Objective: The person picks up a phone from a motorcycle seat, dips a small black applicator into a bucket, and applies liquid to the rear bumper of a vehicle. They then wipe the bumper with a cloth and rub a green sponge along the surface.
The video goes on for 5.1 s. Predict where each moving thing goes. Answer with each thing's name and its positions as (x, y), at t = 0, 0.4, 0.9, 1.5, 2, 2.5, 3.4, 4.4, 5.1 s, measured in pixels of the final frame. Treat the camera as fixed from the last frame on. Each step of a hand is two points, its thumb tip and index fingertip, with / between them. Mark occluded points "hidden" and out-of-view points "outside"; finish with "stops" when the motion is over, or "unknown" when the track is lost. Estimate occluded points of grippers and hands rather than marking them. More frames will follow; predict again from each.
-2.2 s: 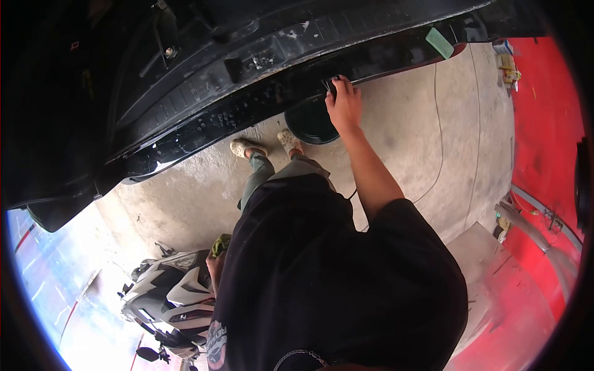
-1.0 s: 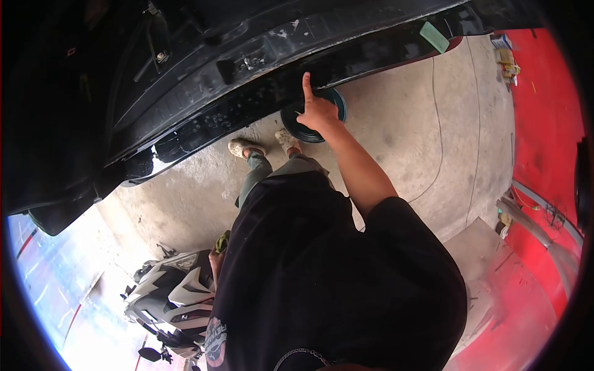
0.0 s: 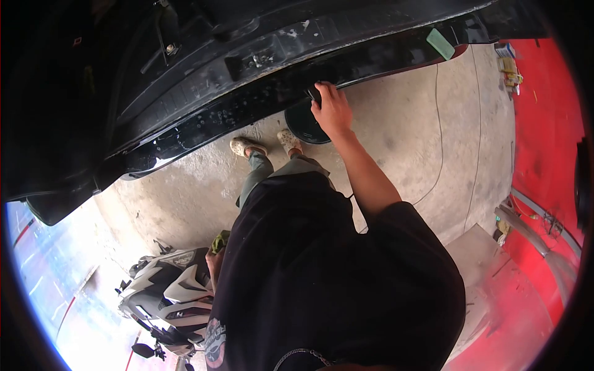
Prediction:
small black applicator pad: (316, 95) (313, 93) (305, 81) (299, 88) (316, 76) (308, 81) (331, 70) (302, 86) (308, 99)
right hand: (315, 102)/(317, 85) (313, 101)/(313, 84) (304, 88)/(305, 71) (296, 95)/(300, 79) (308, 78)/(321, 67) (302, 84)/(314, 72) (324, 75)/(334, 63) (301, 95)/(305, 78) (307, 106)/(310, 89)

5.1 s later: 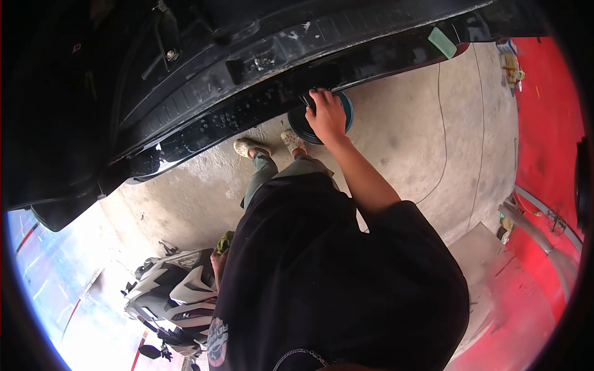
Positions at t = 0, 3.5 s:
small black applicator pad: (310, 101) (332, 73)
right hand: (310, 108)/(312, 91) (327, 76)/(334, 62)

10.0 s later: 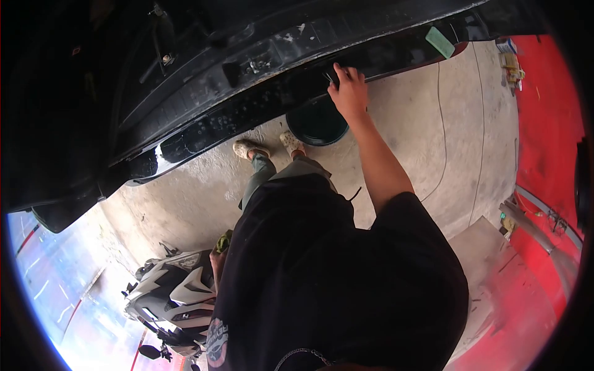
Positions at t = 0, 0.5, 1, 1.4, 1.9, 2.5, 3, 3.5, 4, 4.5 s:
small black applicator pad: (334, 78) (326, 76) (319, 81) (312, 83) (303, 95) (299, 89) (299, 88) (303, 95) (304, 93) (301, 90)
right hand: (334, 86)/(335, 66) (326, 85)/(328, 65) (318, 91)/(321, 70) (312, 92)/(314, 72) (302, 102)/(305, 82) (297, 98)/(301, 78) (297, 95)/(302, 76) (300, 102)/(305, 82) (303, 99)/(304, 83) (300, 96)/(302, 81)

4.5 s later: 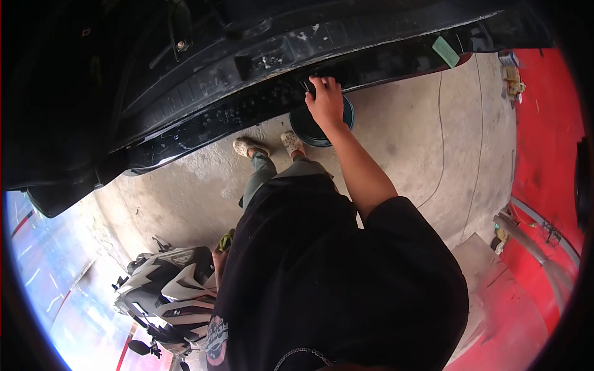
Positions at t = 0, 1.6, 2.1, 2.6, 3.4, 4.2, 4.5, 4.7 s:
small black applicator pad: (311, 88) (314, 85) (320, 88) (325, 92) (330, 88) (340, 85) (343, 76) (343, 91)
right hand: (309, 95)/(312, 79) (311, 92)/(313, 78) (317, 92)/(322, 77) (323, 97)/(326, 82) (327, 94)/(331, 79) (337, 90)/(341, 74) (340, 82)/(345, 68) (340, 96)/(346, 81)

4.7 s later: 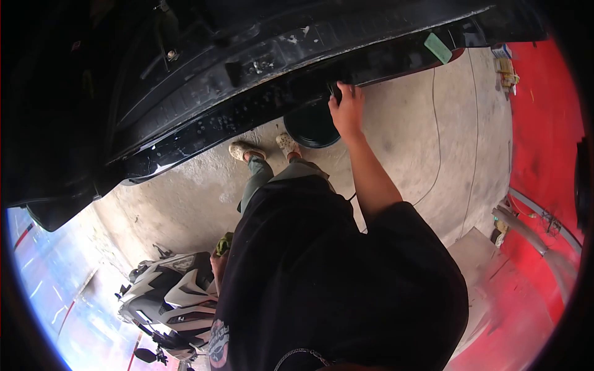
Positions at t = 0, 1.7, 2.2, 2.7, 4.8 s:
small black applicator pad: (336, 93) (299, 90) (313, 84) (304, 85) (322, 81)
right hand: (333, 98)/(338, 83) (295, 95)/(302, 82) (308, 86)/(317, 74) (297, 89)/(308, 78) (312, 86)/(325, 76)

